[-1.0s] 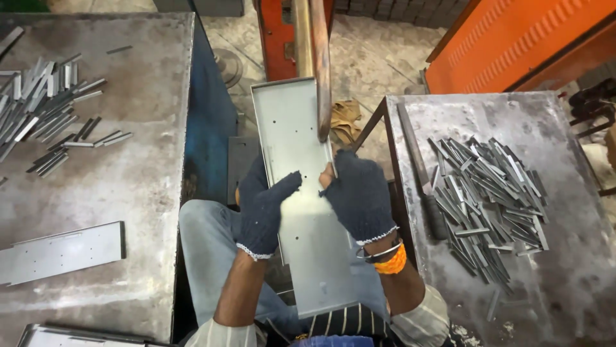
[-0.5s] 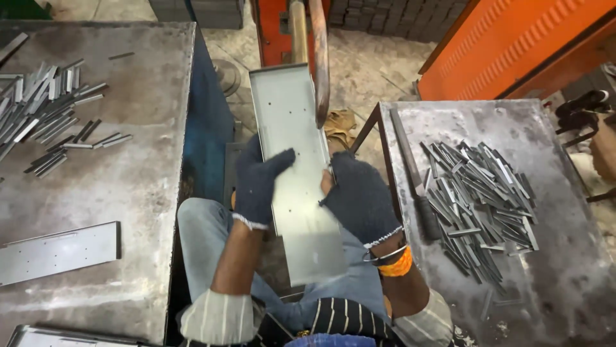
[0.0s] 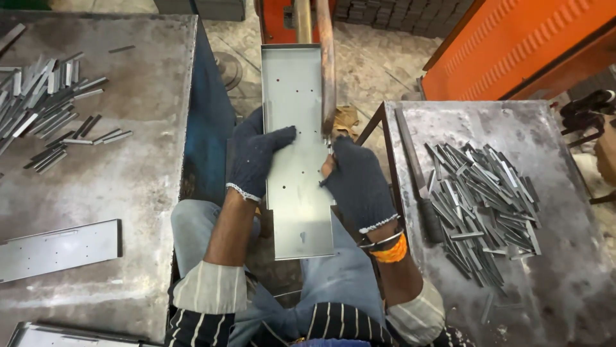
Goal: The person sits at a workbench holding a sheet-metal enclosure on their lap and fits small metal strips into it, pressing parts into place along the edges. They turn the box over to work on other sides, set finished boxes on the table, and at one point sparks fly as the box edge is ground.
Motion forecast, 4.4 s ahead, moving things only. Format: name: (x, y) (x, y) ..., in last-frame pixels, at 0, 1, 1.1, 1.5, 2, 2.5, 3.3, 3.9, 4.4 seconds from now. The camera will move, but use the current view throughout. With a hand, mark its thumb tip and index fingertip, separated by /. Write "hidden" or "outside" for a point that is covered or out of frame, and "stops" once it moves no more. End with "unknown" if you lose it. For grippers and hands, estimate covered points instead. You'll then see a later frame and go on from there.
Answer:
grey sheet-metal enclosure panel with holes: (298, 152) (311, 177) (308, 170) (221, 233) outside outside stops
grey sheet-metal enclosure panel with holes: (56, 252) (56, 252) (56, 252) (56, 252) (56, 252) (56, 252) (175, 228) (182, 200) (248, 229)
small grey metal strip: hidden hidden hidden hidden (127, 338) (143, 308) (188, 271) (225, 217) (279, 187)
left hand: (291, 132)/(289, 113) (298, 161)/(298, 144) (299, 159)/(297, 146) (194, 230)/(185, 210) outside (112, 288)/(75, 289) (184, 239)/(135, 229) (192, 244)/(128, 220) (246, 212)/(248, 209)
right hand: (326, 163)/(336, 162) (339, 196)/(347, 195) (339, 193)/(345, 190) (221, 210)/(241, 211) (136, 343)/(153, 328) (147, 316)/(169, 301) (192, 278)/(212, 274) (223, 217)/(224, 221) (284, 190)/(287, 191)

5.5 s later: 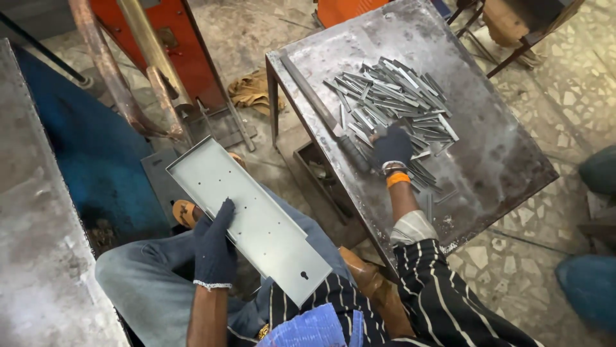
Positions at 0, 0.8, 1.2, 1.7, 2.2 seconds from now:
grey sheet-metal enclosure panel with holes: (248, 220) (213, 230) (204, 243) (196, 247) (171, 243)
small grey metal strip: hidden (226, 226) (211, 232) (175, 257) (147, 244)
small grey metal strip: hidden hidden hidden (226, 198) (198, 204)
left hand: (227, 206)/(230, 198) (213, 226)/(218, 218) (213, 235)/(217, 225) (193, 243)/(196, 233) (186, 241)/(172, 224)
right hand: (378, 135)/(387, 130) (221, 235)/(228, 221) (218, 231)/(222, 228) (216, 229)/(219, 203) (206, 222)/(205, 203)

